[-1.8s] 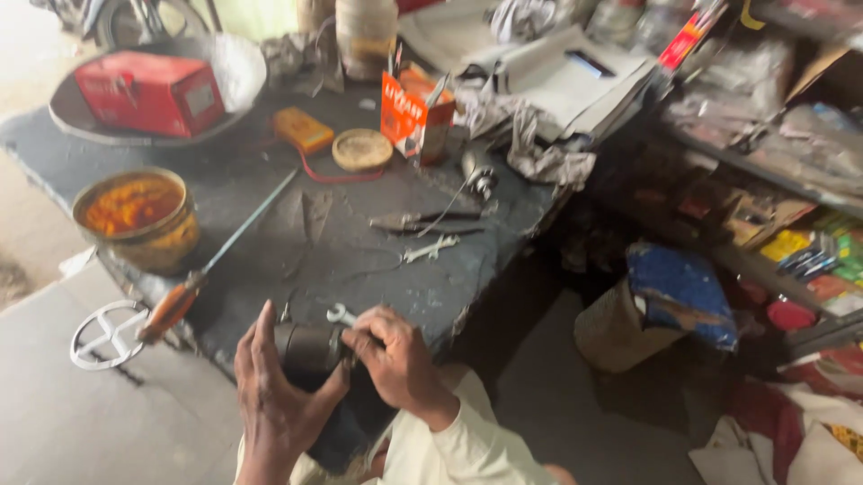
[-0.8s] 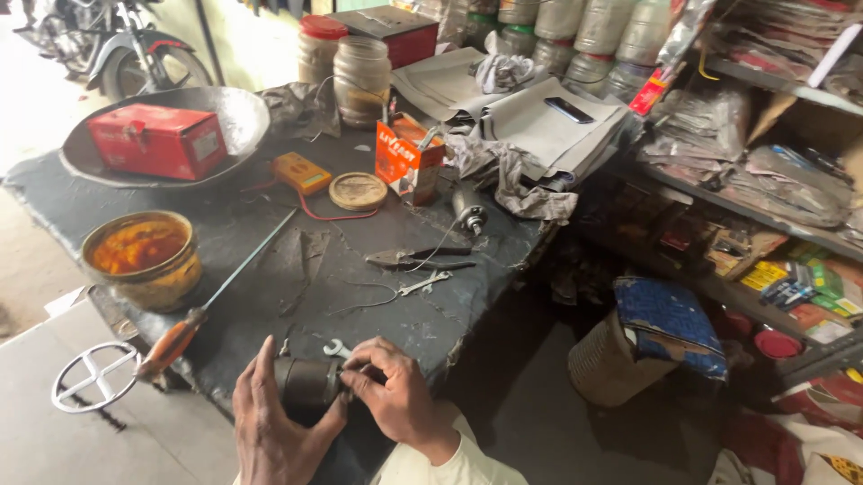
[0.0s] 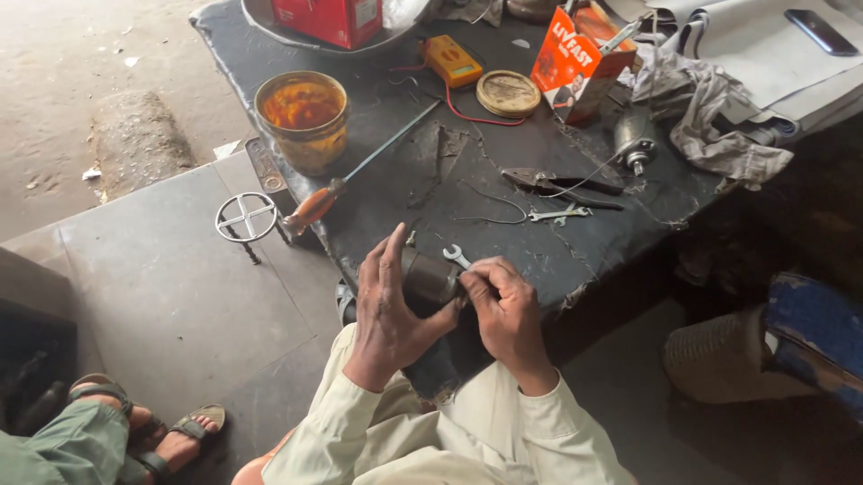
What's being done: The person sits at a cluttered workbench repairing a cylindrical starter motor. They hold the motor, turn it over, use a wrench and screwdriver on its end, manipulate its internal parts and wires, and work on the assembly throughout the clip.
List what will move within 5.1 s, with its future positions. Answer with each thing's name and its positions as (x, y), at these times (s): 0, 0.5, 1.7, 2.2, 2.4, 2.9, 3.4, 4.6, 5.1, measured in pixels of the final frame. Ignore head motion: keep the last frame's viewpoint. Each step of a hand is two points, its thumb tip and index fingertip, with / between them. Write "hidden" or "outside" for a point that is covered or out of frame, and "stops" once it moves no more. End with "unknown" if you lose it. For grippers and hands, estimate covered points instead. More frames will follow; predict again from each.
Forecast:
dark cylindrical starter motor: (430, 279) (430, 280) (425, 278) (426, 268) (423, 271) (421, 267) (431, 269) (422, 268) (417, 266)
small silver wrench: (554, 216) (554, 216) (554, 216) (548, 220) (540, 229) (591, 185) hidden hidden hidden
small greenish metal wrench: hidden hidden hidden hidden hidden (578, 206) (578, 206) (578, 206) (579, 228)
left hand: (454, 308)/(398, 227) (456, 307)/(394, 226) (451, 305)/(396, 222) (446, 302)/(398, 216) (447, 301)/(397, 217) (447, 299)/(395, 217) (446, 301)/(402, 218) (441, 302)/(404, 212) (440, 295)/(390, 213)
right hand: (466, 278)/(467, 276) (468, 278)/(470, 276) (484, 279)/(490, 272) (569, 232)/(571, 224) (560, 238)/(564, 229) (596, 199)/(598, 212) (693, 168)/(712, 163) (593, 219)/(587, 206) (589, 230)/(589, 212)

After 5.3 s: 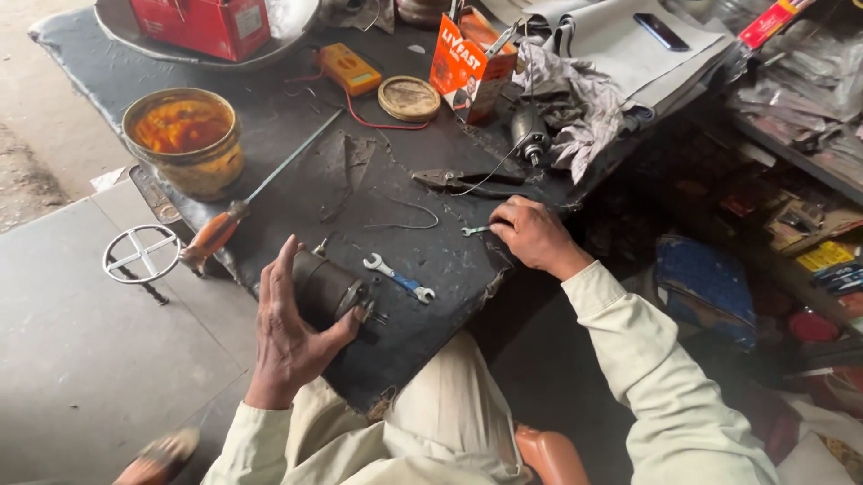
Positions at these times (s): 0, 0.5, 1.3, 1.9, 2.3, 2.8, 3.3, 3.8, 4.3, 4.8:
small greenish metal wrench: (483, 229) (476, 234) (465, 242) (380, 291) (357, 292) (363, 293) (359, 295) (379, 291) (371, 293) (360, 302)
left hand: (355, 312)/(290, 237) (357, 317)/(291, 238) (358, 312)/(283, 249) (360, 319)/(282, 250) (360, 321)/(281, 249) (362, 323)/(281, 252) (360, 327)/(281, 253) stops
right hand: (492, 226)/(494, 219) (477, 215)/(475, 208) (468, 244)/(461, 235) (390, 289)/(387, 288) (377, 285)/(375, 280) (378, 282)/(376, 281) (384, 292)/(377, 281) (414, 323)/(394, 289) (393, 293)/(387, 287) (379, 308)/(372, 301)

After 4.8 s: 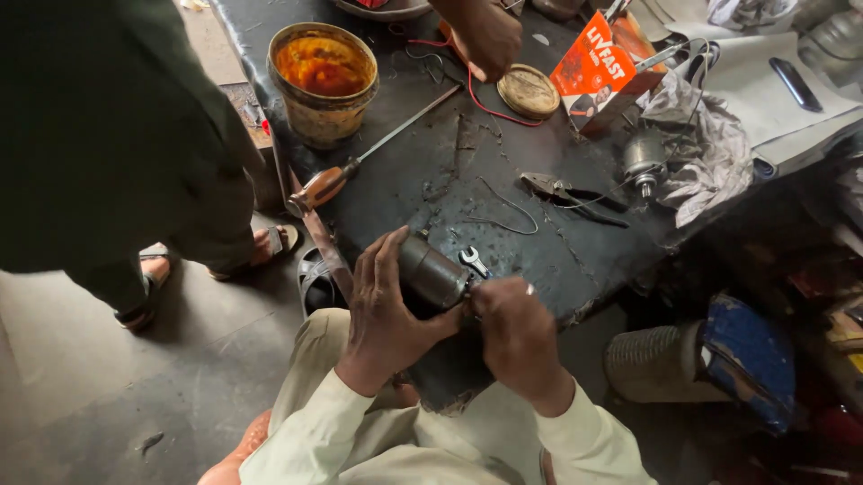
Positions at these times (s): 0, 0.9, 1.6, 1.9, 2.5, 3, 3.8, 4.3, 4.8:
small greenish metal wrench: (492, 296) (480, 310) (486, 303) (491, 271) (489, 305) (505, 290) (497, 266) (495, 290) (497, 284)
right hand: (482, 300)/(479, 292) (469, 301)/(475, 290) (476, 298)/(482, 288) (501, 267)/(488, 276) (481, 299)/(485, 286) (506, 293)/(498, 286) (510, 259)/(499, 268) (490, 291)/(490, 283) (501, 289)/(493, 280)

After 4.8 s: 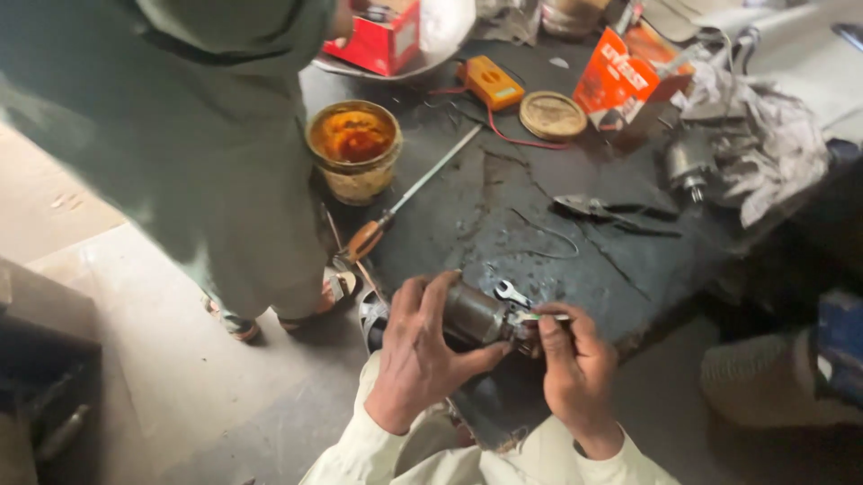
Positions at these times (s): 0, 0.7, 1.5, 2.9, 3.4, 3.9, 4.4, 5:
small greenish metal wrench: (543, 317) (533, 310) (536, 315) (538, 329) (534, 308) (522, 317) stops
right hand: (548, 322)/(539, 313) (536, 312)/(531, 306) (530, 318)/(531, 309) (532, 330)/(534, 316) (554, 301)/(542, 300) (524, 324)/(527, 311) (525, 328)/(522, 310) (531, 327)/(524, 324)

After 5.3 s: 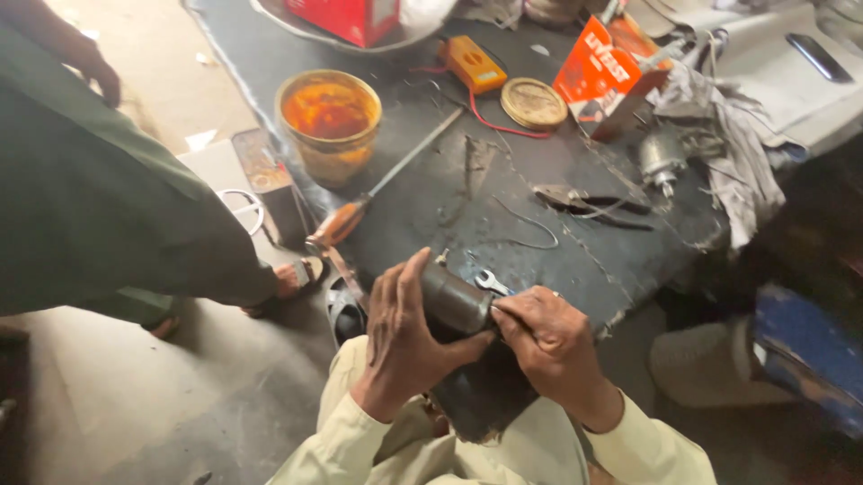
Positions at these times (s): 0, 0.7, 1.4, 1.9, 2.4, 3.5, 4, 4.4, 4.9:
right hand: (501, 314)/(499, 303) (497, 314)/(497, 301) (495, 312)/(497, 302) (495, 308)/(500, 301) (496, 311)/(500, 299) (489, 305)/(496, 298) (493, 303)/(498, 298) (494, 306)/(497, 301) (518, 309)/(504, 291)

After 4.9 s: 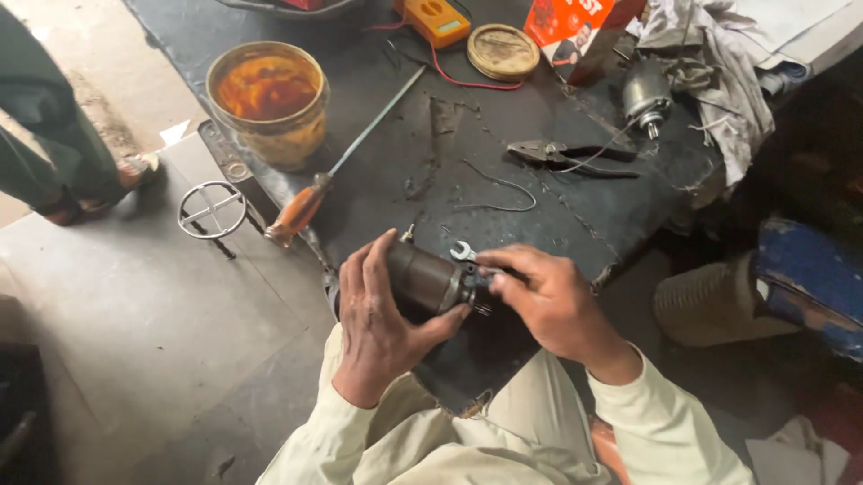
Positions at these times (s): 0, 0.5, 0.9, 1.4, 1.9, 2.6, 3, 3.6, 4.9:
small greenish metal wrench: (489, 272) (480, 277) (473, 281) (483, 271) hidden hidden hidden (501, 280) (470, 301)
left hand: (460, 309)/(388, 230) (461, 311)/(392, 231) (462, 312)/(392, 230) (462, 313)/(392, 232) (462, 312)/(391, 229) (464, 310)/(398, 232) (455, 306)/(387, 235) (442, 305)/(375, 237) (450, 316)/(380, 239)
right hand: (497, 280)/(482, 263) (477, 286)/(474, 275) (475, 285)/(474, 275) (493, 277)/(481, 272) (481, 289)/(466, 274) (476, 280)/(477, 272) (473, 288)/(475, 276) (493, 289)/(482, 278) (461, 304)/(464, 289)

